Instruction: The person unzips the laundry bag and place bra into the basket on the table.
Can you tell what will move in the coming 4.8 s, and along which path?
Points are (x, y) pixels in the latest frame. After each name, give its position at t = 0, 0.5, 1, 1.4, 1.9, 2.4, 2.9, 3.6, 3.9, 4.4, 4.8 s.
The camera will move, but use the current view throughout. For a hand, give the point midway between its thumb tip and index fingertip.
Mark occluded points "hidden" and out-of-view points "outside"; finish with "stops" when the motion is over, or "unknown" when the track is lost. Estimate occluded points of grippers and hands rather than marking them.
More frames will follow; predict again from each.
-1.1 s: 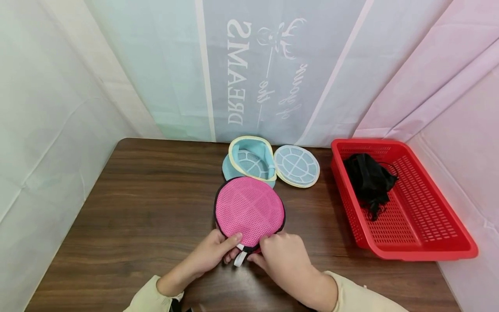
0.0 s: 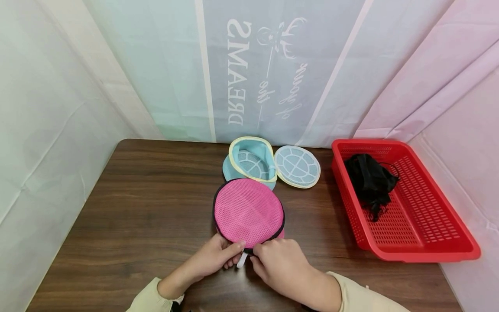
left hand: (244, 254) (244, 254) (245, 254) (245, 254) (245, 254) (244, 253) (242, 254) (241, 254) (241, 254) (231, 252) (227, 236)
right hand: (260, 266) (261, 265) (263, 265) (265, 263) (270, 261) (277, 256) (290, 247) (304, 228) (304, 228) (304, 241) (298, 255)

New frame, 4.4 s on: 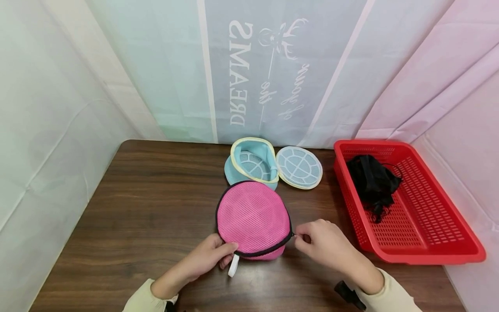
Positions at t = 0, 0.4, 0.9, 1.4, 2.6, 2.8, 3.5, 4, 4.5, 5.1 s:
left hand: (234, 256) (230, 240) (229, 228) (230, 230) (242, 265) (247, 264) (249, 264) (245, 262) (247, 262) (243, 260)
right hand: (308, 245) (302, 259) (292, 268) (287, 269) (275, 268) (274, 268) (267, 269) (268, 267) (274, 264) (294, 255)

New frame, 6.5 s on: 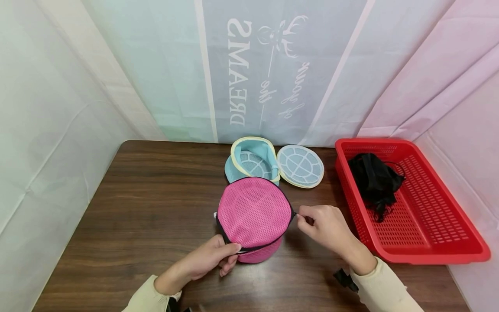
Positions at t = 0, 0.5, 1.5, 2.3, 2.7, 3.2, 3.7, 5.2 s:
left hand: (236, 260) (233, 252) (235, 246) (250, 255) (256, 257) (255, 255) (255, 257) (250, 259)
right hand: (309, 223) (312, 231) (306, 256) (291, 266) (282, 269) (275, 270) (276, 271) (311, 246)

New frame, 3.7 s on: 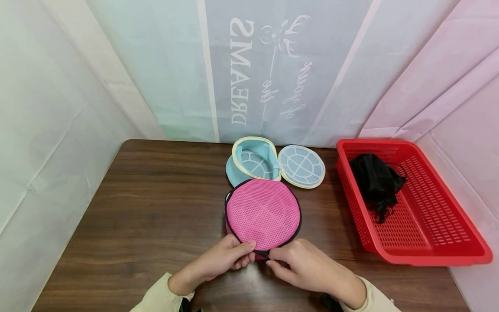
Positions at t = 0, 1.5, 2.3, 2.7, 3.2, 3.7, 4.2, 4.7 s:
left hand: (255, 257) (250, 258) (248, 258) (242, 255) (234, 243) (231, 235) (240, 252) (244, 265)
right hand: (276, 271) (312, 247) (319, 230) (318, 238) (311, 254) (300, 267) (291, 270) (280, 269)

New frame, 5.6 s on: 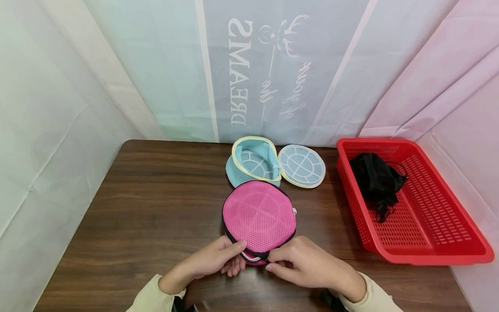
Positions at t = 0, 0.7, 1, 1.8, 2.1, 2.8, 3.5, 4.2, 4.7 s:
left hand: (246, 261) (245, 262) (242, 262) (238, 261) (238, 261) (239, 262) (241, 263) (232, 247) (228, 236)
right hand: (276, 275) (280, 269) (290, 263) (314, 245) (314, 240) (313, 233) (310, 237) (309, 233) (282, 233)

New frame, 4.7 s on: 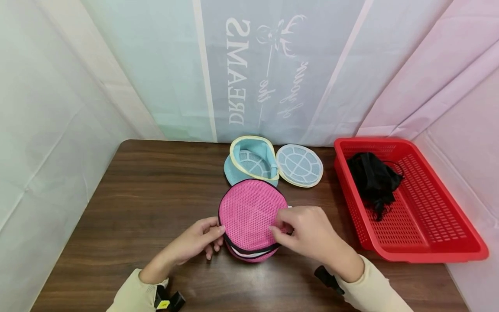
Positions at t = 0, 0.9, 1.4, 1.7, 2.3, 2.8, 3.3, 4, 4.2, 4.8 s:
right hand: (281, 233) (251, 254) (255, 256) (257, 252) (279, 240) (297, 227) (320, 220) (341, 211) (340, 213) (340, 220)

